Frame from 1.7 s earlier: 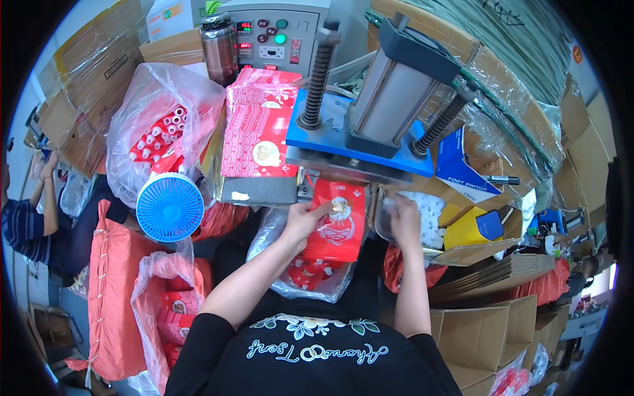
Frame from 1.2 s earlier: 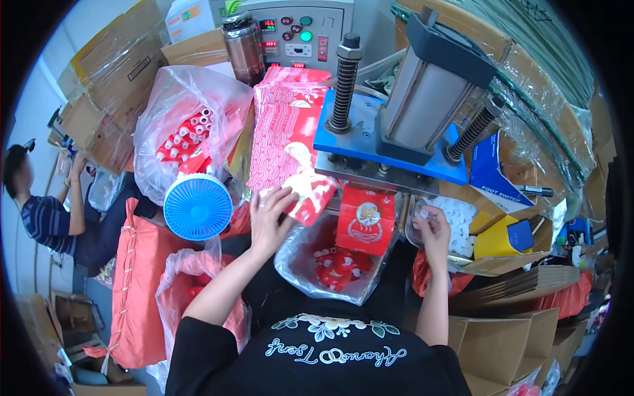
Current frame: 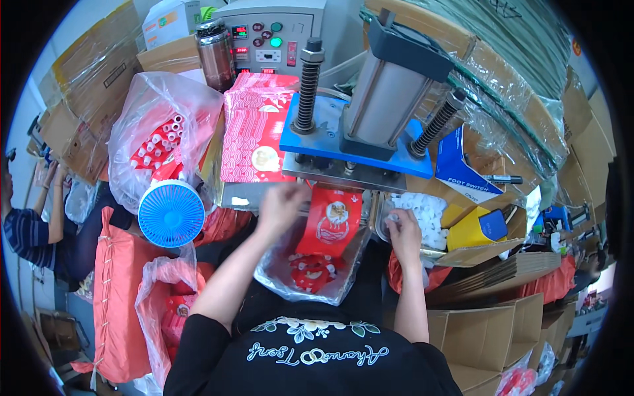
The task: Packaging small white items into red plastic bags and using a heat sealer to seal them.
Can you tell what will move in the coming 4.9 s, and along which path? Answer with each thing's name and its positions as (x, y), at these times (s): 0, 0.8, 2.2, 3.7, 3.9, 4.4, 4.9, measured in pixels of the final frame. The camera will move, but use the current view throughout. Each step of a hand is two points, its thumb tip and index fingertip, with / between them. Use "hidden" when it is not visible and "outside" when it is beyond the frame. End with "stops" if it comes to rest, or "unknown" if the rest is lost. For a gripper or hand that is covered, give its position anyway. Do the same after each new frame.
red printed pouch: (258, 155) (309, 265) (325, 220) hidden hidden hidden hidden
red printed pouch: hidden (275, 174) (276, 179) (279, 173) (275, 169) (277, 172) (279, 187)
left hand: (305, 192)/(303, 185) (292, 254)/(293, 251) (259, 182)/(254, 166) (264, 181)/(261, 167) (258, 178)/(253, 164) (264, 182)/(260, 167) (266, 211)/(256, 186)
right hand: (391, 221)/(393, 214) (329, 252)/(326, 241) (378, 218)/(385, 205) (378, 208)/(386, 206) (380, 206)/(388, 205) (378, 210)/(386, 207) (371, 212)/(380, 206)

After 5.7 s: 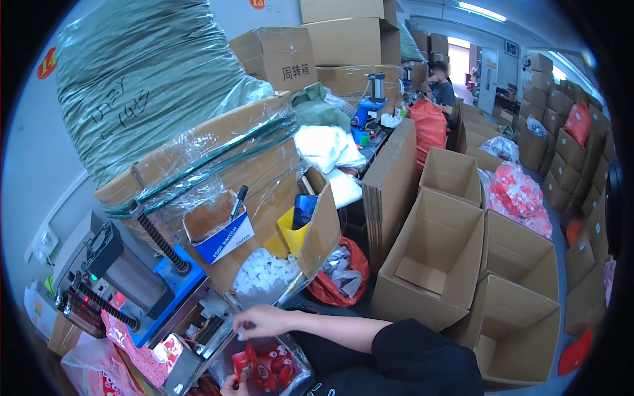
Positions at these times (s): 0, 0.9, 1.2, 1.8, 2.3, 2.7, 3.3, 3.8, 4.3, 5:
red printed pouch: (244, 362) (258, 359) (232, 348) (230, 346) (230, 346) hidden hidden hidden hidden hidden
red printed pouch: (160, 354) (160, 354) (160, 354) (166, 354) (171, 354) (171, 357) (252, 371) (237, 342) (232, 337) hidden
red printed pouch: hidden hidden hidden hidden hidden hidden (166, 355) (166, 355) (178, 362) (254, 368)
white plastic spout: (241, 334) (245, 342) (204, 324) hidden hidden hidden hidden hidden hidden hidden
white plastic spout: hidden hidden hidden hidden hidden hidden (240, 354) (205, 318) hidden hidden
left hand: (241, 372)/(240, 369) (254, 366)/(253, 366) (221, 348)/(222, 348) (152, 344)/(144, 341) (160, 354)/(142, 351) (183, 375)/(181, 375) (247, 378)/(247, 377) (217, 342)/(222, 342) (207, 370)/(176, 360) (246, 374)/(246, 374)
right hand: (243, 337)/(239, 329) (247, 345)/(239, 339) (250, 316)/(243, 308) (260, 297)/(255, 287) (253, 297)/(254, 290) (253, 298)/(250, 288) (245, 356)/(240, 351) (259, 309)/(255, 303) (260, 304)/(252, 300) (243, 355)/(240, 349)

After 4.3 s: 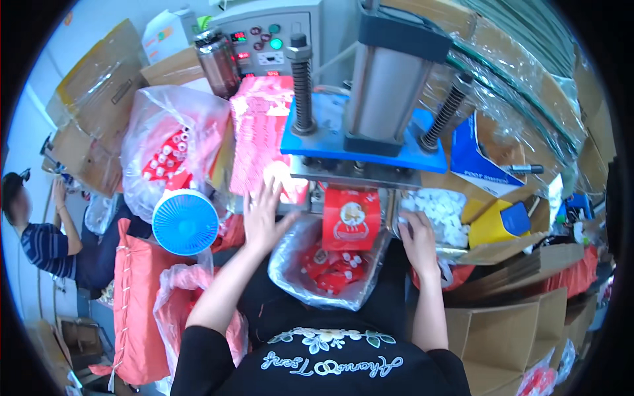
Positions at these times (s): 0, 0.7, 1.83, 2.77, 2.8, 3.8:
red printed pouch: (274, 180) (330, 257) (331, 220) hidden hidden hidden
red printed pouch: hidden (284, 175) hidden (324, 259) (324, 260) (351, 218)
left hand: (294, 215)/(279, 181) (318, 252)/(318, 253) (290, 192)/(287, 183) (311, 252)/(312, 244) (312, 254)/(312, 244) (297, 217)/(280, 184)
right hand: (405, 226)/(405, 215) (352, 252)/(355, 243) (390, 207)/(391, 197) (344, 245)/(340, 234) (341, 245)/(337, 234) (414, 221)/(412, 217)

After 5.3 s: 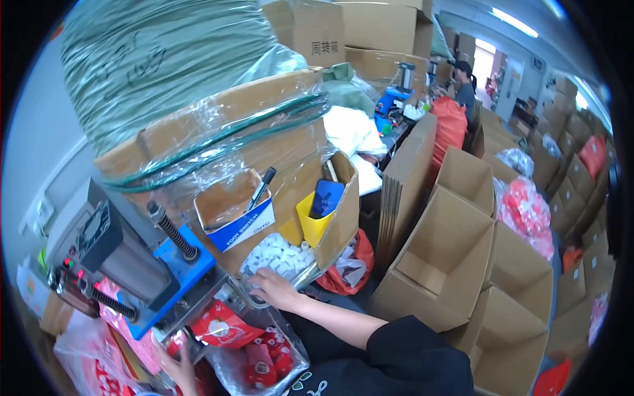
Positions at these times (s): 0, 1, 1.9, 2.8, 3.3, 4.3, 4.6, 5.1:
red printed pouch: (168, 346) (253, 342) (242, 322) hidden hidden hidden hidden hidden
red printed pouch: hidden (156, 338) (188, 354) (236, 349) (251, 358) (231, 328) (231, 328) hidden
red printed pouch: hidden hidden hidden (159, 344) (159, 344) (185, 353) (195, 360) (242, 345)
white plastic spout: hidden hidden hidden (231, 318) (246, 343) hidden hidden hidden
white plastic spout: hidden hidden hidden hidden hidden hidden (254, 270) (230, 320)
left hand: (181, 346)/(159, 339) (239, 346)/(243, 347) (199, 368)/(190, 359) (234, 357)/(234, 355) (253, 362)/(251, 359) (211, 365)/(188, 352) (206, 365)/(204, 363) (239, 348)/(244, 349)
right hand: (255, 290)/(254, 284) (245, 326)/(234, 311) (256, 271)/(262, 268) (241, 324)/(234, 316) (248, 346)/(242, 342) (269, 279)/(263, 272) (260, 274)/(256, 266) (238, 329)/(228, 314)

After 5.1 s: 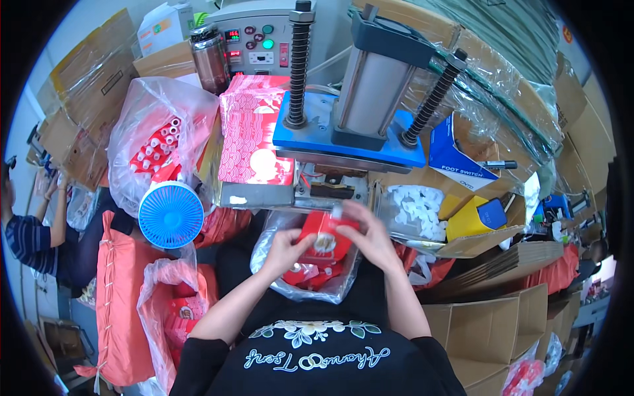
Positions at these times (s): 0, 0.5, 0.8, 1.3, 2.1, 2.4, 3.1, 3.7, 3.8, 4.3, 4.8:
red printed pouch: (325, 239) (325, 221) (329, 216) hidden hidden hidden hidden hidden hidden hidden hidden
red printed pouch: (258, 159) (258, 159) (266, 190) (319, 252) (328, 215) (328, 215) hidden hidden hidden hidden hidden
red printed pouch: hidden hidden hidden (252, 161) (252, 161) (263, 197) (316, 260) (328, 251) (328, 239) (328, 216) (328, 216)
red printed pouch: hidden hidden hidden hidden hidden hidden (254, 160) (254, 160) (254, 160) (254, 160) (272, 210)
white plastic spout: hidden hidden (396, 219) (333, 240) hidden hidden hidden hidden hidden hidden hidden
white plastic spout: hidden hidden hidden hidden hidden hidden hidden (348, 230) (343, 210) hidden hidden
white plastic spout: hidden hidden hidden hidden hidden hidden hidden hidden hidden (384, 197) (370, 208)
left hand: (314, 238)/(312, 241) (314, 202)/(314, 205) (266, 220)/(259, 194) (305, 256)/(306, 252) (295, 186)/(289, 178) (255, 216)/(257, 201) (300, 255)/(307, 249) (321, 248)/(321, 245) (319, 233)/(319, 236) (304, 195)/(299, 189) (271, 225)/(272, 218)
right hand: (341, 226)/(344, 206) (390, 227)/(390, 219) (397, 218)/(397, 213) (335, 244)/(333, 234) (390, 211)/(390, 202) (401, 207)/(403, 198) (336, 248)/(339, 240) (342, 240)/(342, 228) (350, 219)/(350, 208) (384, 200)/(384, 190) (371, 213)/(377, 204)

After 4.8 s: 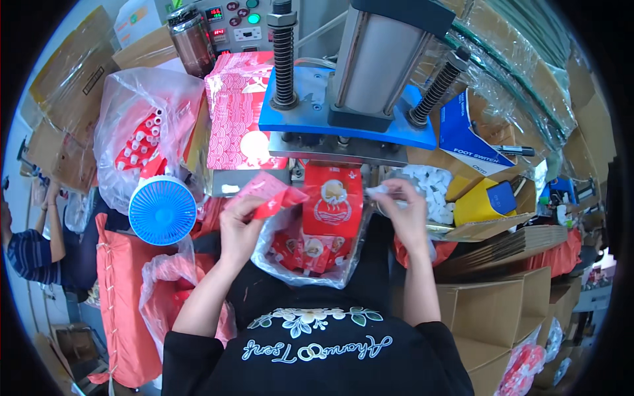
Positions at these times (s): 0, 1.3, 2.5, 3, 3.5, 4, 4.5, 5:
red printed pouch: (269, 196) (319, 197) hidden hidden hidden hidden hidden hidden
red printed pouch: (248, 146) (259, 176) (329, 199) (318, 196) hidden hidden hidden hidden
red printed pouch: hidden hidden (248, 143) (260, 167) (268, 163) (258, 168) (266, 176) (317, 234)
white plastic spout: hidden hidden hidden hidden hidden hidden (397, 203) (344, 221)
left hand: (270, 212)/(270, 205) (243, 186)/(245, 177) (322, 183)/(321, 185) (271, 198)/(255, 167) (264, 190)/(252, 170) (253, 191)/(240, 170) (257, 200)/(253, 180) (307, 238)/(308, 234)
right hand: (376, 197)/(383, 187) (391, 192)/(395, 183) (429, 201)/(438, 188) (401, 200)/(406, 188) (382, 193)/(384, 182) (366, 203)/(372, 194) (395, 207)/(400, 195) (352, 224)/(350, 213)

